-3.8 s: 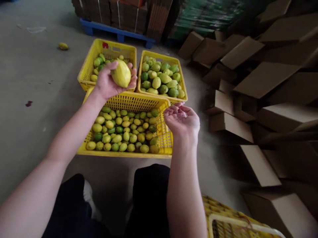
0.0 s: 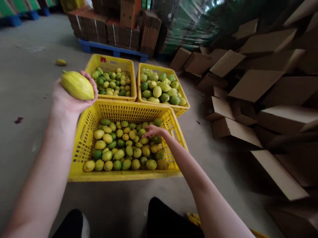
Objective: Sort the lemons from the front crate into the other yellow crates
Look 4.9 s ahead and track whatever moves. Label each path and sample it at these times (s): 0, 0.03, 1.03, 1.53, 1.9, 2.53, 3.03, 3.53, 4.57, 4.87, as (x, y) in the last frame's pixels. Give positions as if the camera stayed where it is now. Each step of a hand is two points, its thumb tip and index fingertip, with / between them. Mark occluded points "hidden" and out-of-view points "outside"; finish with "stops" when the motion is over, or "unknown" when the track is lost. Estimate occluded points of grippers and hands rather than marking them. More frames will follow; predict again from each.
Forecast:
large elongated yellow lemon: (77, 85) (80, 87) (96, 88) (84, 80) (100, 87) (130, 100) (129, 106) (146, 96) (169, 104) (177, 106)
mottled olive-green lemon: (141, 128) (141, 128) (159, 76) (154, 84) (156, 92) (151, 94) (114, 93) (122, 94) (138, 140) (130, 101)
left hand: (67, 75)/(79, 73) (69, 76)/(81, 74) (91, 67)/(95, 70) (70, 50)/(80, 55) (95, 68)/(97, 64) (127, 87)/(131, 84) (110, 81)/(115, 83) (113, 70)/(120, 83) (150, 140)/(148, 138) (123, 96)/(125, 96)
right hand: (143, 138)/(143, 133) (142, 132)/(141, 129) (167, 74)/(156, 78) (152, 80)/(150, 77) (169, 75)/(150, 87) (157, 85)/(151, 78) (119, 116)/(123, 93) (139, 98)/(147, 84) (176, 97)/(174, 94) (184, 100)/(183, 96)

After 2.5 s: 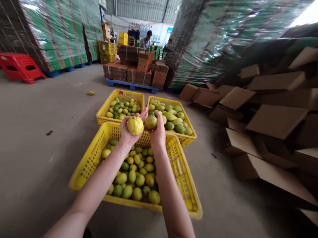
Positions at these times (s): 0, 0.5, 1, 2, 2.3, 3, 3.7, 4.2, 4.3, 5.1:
large elongated yellow lemon: (135, 126) (132, 130) (145, 124) (169, 132) (177, 134) (169, 146) (162, 107) stops
mottled olive-green lemon: (151, 122) (124, 119) (128, 121) (139, 161) (136, 125) hidden hidden hidden hidden hidden
left hand: (133, 116)/(136, 114) (122, 111)/(125, 113) (125, 105)/(128, 114) (149, 162)/(148, 161) (131, 121)/(133, 121) (117, 115)/(118, 114) (110, 114)/(112, 116) (120, 134)/(120, 132) (122, 137)/(122, 135) (118, 148)/(114, 151)
right hand: (155, 116)/(153, 111) (124, 136)/(129, 120) (140, 125)/(146, 116) (175, 126)/(173, 124) (183, 130)/(182, 126) (170, 141)/(168, 139) (161, 113)/(160, 111) (147, 141)/(143, 133) (140, 162)/(133, 156) (150, 166)/(150, 167)

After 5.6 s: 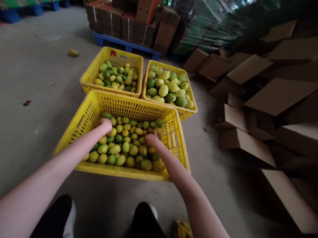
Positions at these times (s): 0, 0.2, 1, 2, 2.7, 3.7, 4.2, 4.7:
plump pale yellow-green lemon: hidden (110, 133) (102, 137) (113, 100) (110, 95) (118, 100) (115, 103) (109, 96)
small yellow lemon: hidden hidden hidden hidden hidden hidden (140, 131) (140, 113)
left hand: (116, 134)/(115, 129) (115, 135)/(115, 130) (110, 144)/(111, 135) (108, 95)/(118, 95) (104, 91)/(116, 87) (110, 99)/(126, 91) (110, 92)/(120, 93) (103, 89)/(107, 87)

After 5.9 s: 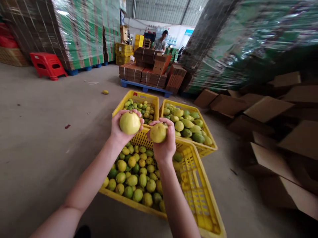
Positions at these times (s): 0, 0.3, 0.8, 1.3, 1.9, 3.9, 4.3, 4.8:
plump pale yellow-green lemon: (130, 123) (131, 124) (136, 125) (154, 133) (164, 134) (209, 110) (196, 121) (196, 121)
small yellow lemon: (158, 133) (158, 126) (149, 121) (139, 120) (142, 122) hidden hidden hidden
left hand: (127, 110)/(133, 111) (130, 120)/(137, 117) (132, 117)/(139, 112) (140, 121)/(138, 111) (139, 113)/(145, 112) (118, 135)/(114, 133) (119, 135)/(114, 133) (116, 136)/(111, 132)
right hand: (168, 124)/(159, 123) (168, 118)/(156, 120) (146, 122)/(152, 114) (144, 136)/(157, 124) (172, 127)/(163, 124) (206, 112)/(213, 107) (195, 119)/(199, 116) (171, 161)/(166, 153)

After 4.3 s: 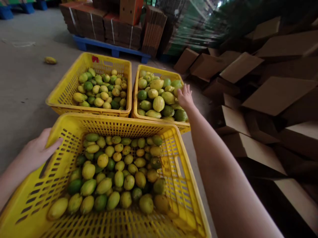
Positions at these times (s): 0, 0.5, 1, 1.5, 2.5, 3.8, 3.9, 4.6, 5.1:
large bumpy green lemon: hidden hidden (151, 163) (101, 224) (47, 130) (89, 150) (94, 150) (106, 149) (104, 159)
round yellow lemon: hidden hidden hidden hidden (146, 167) (148, 159) (145, 162) (142, 162) (144, 164)
left hand: (63, 137)/(57, 135) (61, 138)/(53, 132) (61, 141)/(49, 123) (115, 196)/(121, 213) (24, 110)/(51, 102) (80, 132)/(99, 141) (78, 130)/(101, 138) (119, 169)/(104, 133) (114, 192)/(104, 134)
right hand: (178, 90)/(182, 84) (147, 156)/(141, 145) (154, 170)/(149, 164) (125, 177)/(123, 169) (140, 174)/(144, 166) (159, 160)/(139, 152) (151, 162)/(136, 153) (127, 171)/(143, 148) (125, 184)/(153, 137)

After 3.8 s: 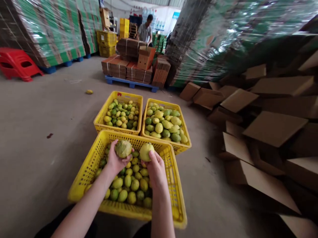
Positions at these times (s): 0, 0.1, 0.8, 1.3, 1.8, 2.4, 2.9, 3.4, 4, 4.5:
large bumpy green lemon: (123, 149) (126, 149) (131, 149) (132, 150) (116, 145) (110, 148) (122, 157) (133, 158) (139, 153) (138, 163)
round yellow lemon: (147, 152) (146, 153) (145, 156) (145, 155) (132, 160) (138, 157) (131, 148) (119, 150) (120, 149) (121, 152)
left hand: (120, 141)/(128, 145) (120, 140)/(129, 144) (136, 156)/(130, 142) (135, 161)/(132, 142) (113, 140)/(120, 139) (108, 140)/(109, 138) (120, 145)/(129, 139) (118, 137)/(121, 141) (116, 141)/(121, 141) (118, 145)/(120, 138)
right hand: (149, 150)/(144, 151) (147, 151)/(143, 151) (139, 157)/(146, 151) (138, 159)/(150, 146) (137, 153)/(130, 153) (144, 151)/(138, 146) (115, 158)/(122, 149) (123, 163)/(133, 146) (139, 153)/(137, 148) (142, 154)/(139, 153)

